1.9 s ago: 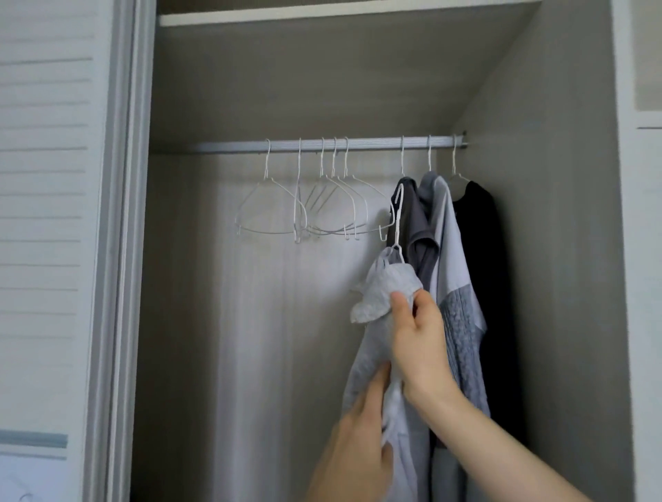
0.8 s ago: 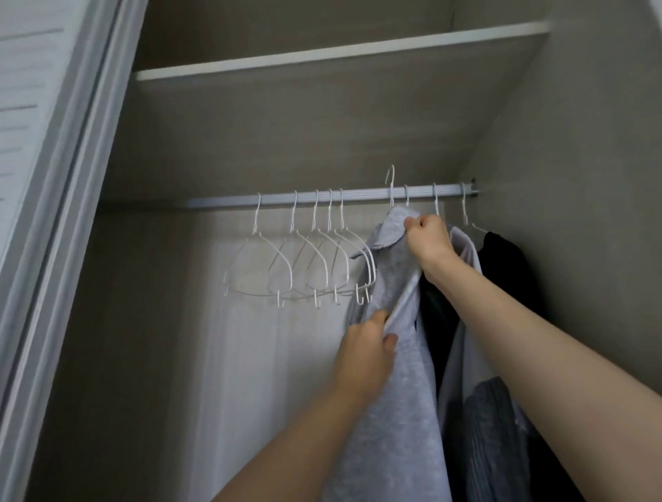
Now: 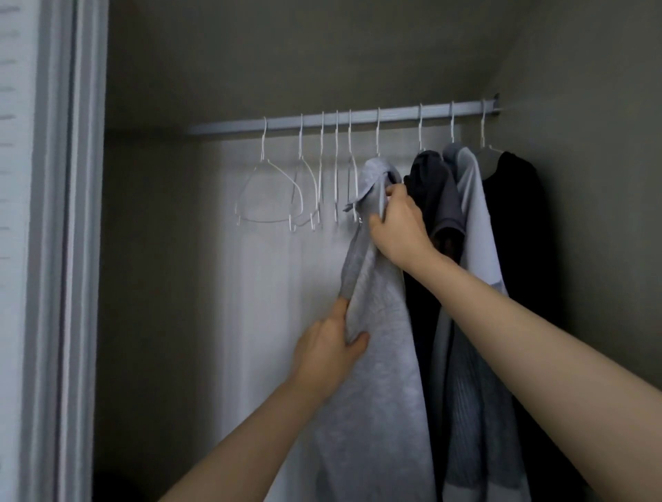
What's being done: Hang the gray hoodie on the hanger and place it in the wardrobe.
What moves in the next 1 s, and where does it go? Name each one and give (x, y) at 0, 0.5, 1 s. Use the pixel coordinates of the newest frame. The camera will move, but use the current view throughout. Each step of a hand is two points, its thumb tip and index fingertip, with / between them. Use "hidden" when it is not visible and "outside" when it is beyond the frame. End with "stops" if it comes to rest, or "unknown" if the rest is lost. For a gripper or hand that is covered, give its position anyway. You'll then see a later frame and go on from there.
gray hoodie: (381, 336) (354, 409) outside
left hand: (370, 326)/(356, 302) (317, 440)/(300, 426) unknown
right hand: (374, 212)/(385, 195) (353, 361)/(364, 308) outside

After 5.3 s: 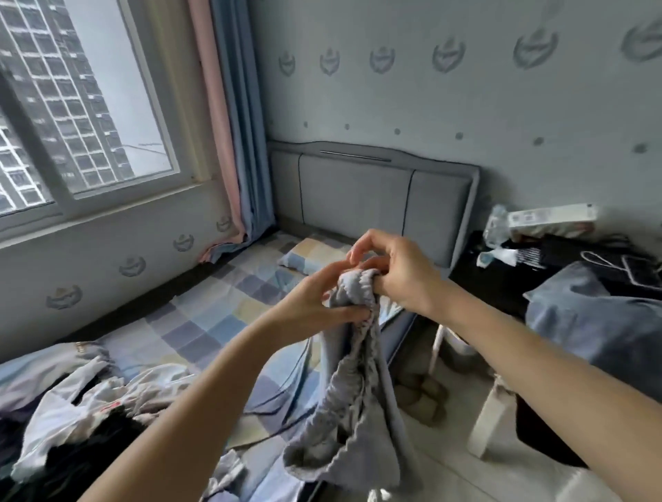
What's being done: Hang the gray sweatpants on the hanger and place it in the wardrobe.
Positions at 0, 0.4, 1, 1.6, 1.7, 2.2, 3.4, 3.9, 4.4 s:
gray sweatpants: (352, 398) (590, 366) outside outside outside outside outside outside outside
left hand: (369, 317)/(367, 275) (605, 272)/(589, 280) outside outside outside outside outside unknown
right hand: (358, 282)/(353, 266) (629, 262)/(623, 259) outside outside outside outside unknown

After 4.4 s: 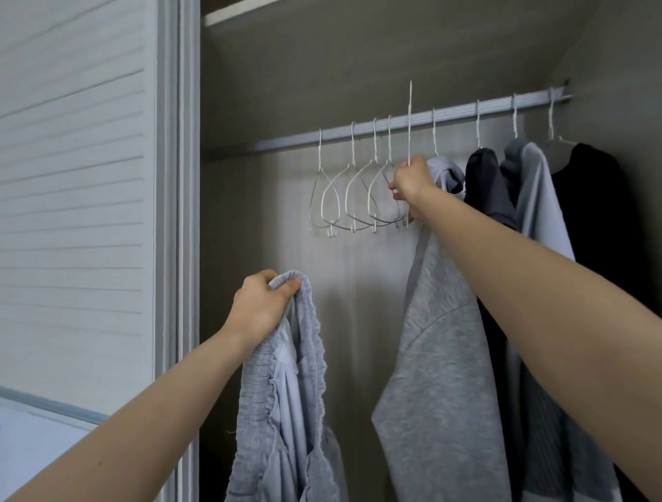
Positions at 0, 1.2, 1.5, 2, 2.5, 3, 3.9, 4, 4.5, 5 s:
gray sweatpants: (281, 404) outside outside outside outside outside outside outside outside outside
white wire hanger: (409, 181) (440, 374) (388, 444) (357, 498) (374, 447) (331, 457) outside outside (346, 496) (329, 453)
left hand: (296, 274)/(289, 294) (288, 357)/(279, 370) (262, 369)/(250, 380) (327, 386)/(316, 392) (334, 358)/(317, 386) (299, 379)/(288, 400) (325, 431)/(314, 445) (320, 430)/(313, 443) (291, 439)/(280, 455) (229, 416)/(227, 442)
right hand: (401, 167)/(400, 165) (478, 385)/(468, 411) (498, 455)/outside outside outside outside outside (461, 499)/outside (465, 460)/(470, 492) (488, 465)/(494, 476)

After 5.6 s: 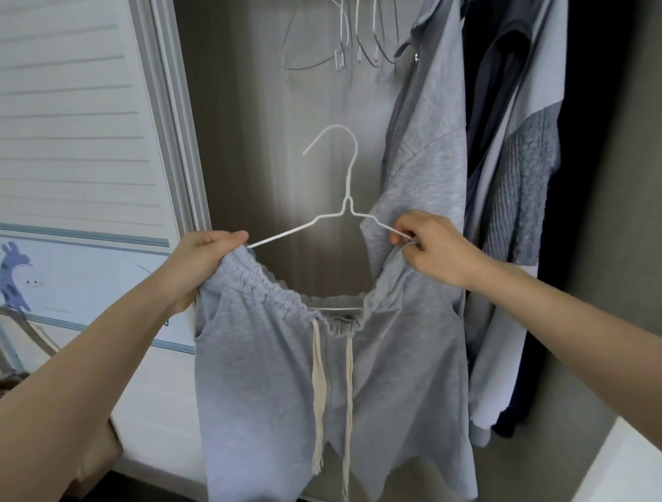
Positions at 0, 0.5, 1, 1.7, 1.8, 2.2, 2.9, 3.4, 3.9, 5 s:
gray sweatpants: (333, 373) (314, 380) (268, 384) (221, 387) (214, 384) (188, 394) (241, 446) (249, 378) (285, 326) (380, 198)
white wire hanger: (344, 248) (298, 249) (261, 242) (196, 239) (195, 240) (190, 247) (320, 336) (280, 235) (269, 178) outside
left hand: (248, 230)/(256, 250) (232, 251)/(221, 283) (200, 249)/(197, 283) (134, 262)/(137, 282) (127, 260)/(129, 285) (120, 251)/(121, 279) (234, 331)/(216, 342) (206, 252)/(197, 274) (182, 213)/(183, 227) (397, 96)/(385, 66)
right hand: (414, 246)/(398, 245) (365, 245)/(402, 227) (273, 334)/(280, 335) (265, 314)/(282, 335) (269, 343)/(292, 359) (349, 330)/(375, 335) (290, 223)/(284, 222) (304, 286)/(288, 285) (376, 199)/(382, 231) outside

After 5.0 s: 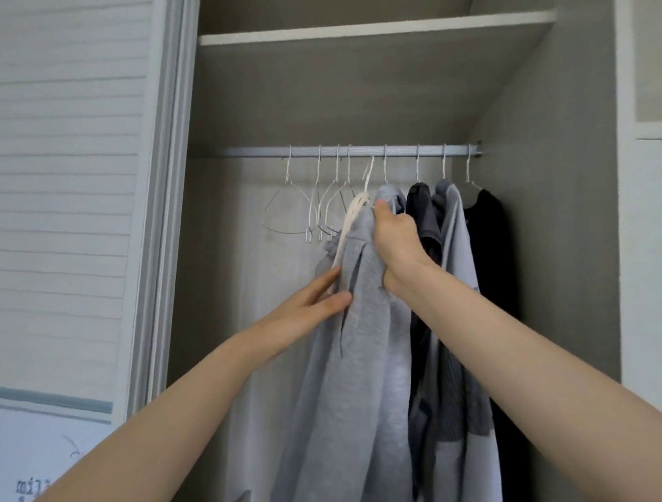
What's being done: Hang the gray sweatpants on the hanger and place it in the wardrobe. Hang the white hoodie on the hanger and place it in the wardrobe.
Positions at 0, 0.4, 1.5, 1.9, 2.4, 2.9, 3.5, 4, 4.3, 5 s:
gray sweatpants: (341, 373) (337, 332) (329, 337) (340, 332) (340, 332) hidden hidden hidden hidden hidden
white wire hanger: (365, 191) (371, 163) (359, 178) (357, 185) (357, 185) hidden hidden hidden hidden hidden
left hand: (353, 290)/(344, 259) (342, 301)/(340, 272) (313, 348)/(318, 349) (293, 416)/(303, 409) outside unknown
right hand: (378, 196)/(361, 220) (372, 167)/(362, 180) (360, 216)/(363, 211) (363, 313)/(368, 297) outside/(264, 481) unknown

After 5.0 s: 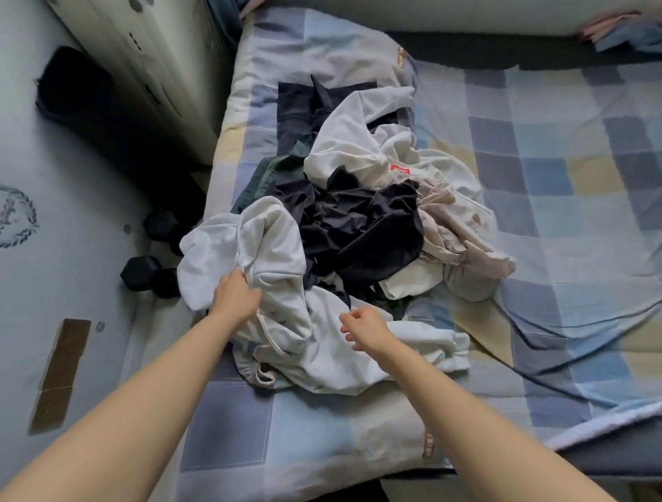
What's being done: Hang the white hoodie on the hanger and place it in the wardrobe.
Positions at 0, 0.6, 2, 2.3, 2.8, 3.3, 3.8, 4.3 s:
white hoodie with blue letters: (284, 305) (278, 308) (319, 353) (388, 373) outside hidden hidden hidden
left hand: (256, 290)/(241, 281) (249, 318)/(247, 317) outside (137, 379)/(84, 402) unknown
right hand: (341, 319)/(346, 335) (303, 307)/(293, 325) (524, 426)/(533, 404) unknown

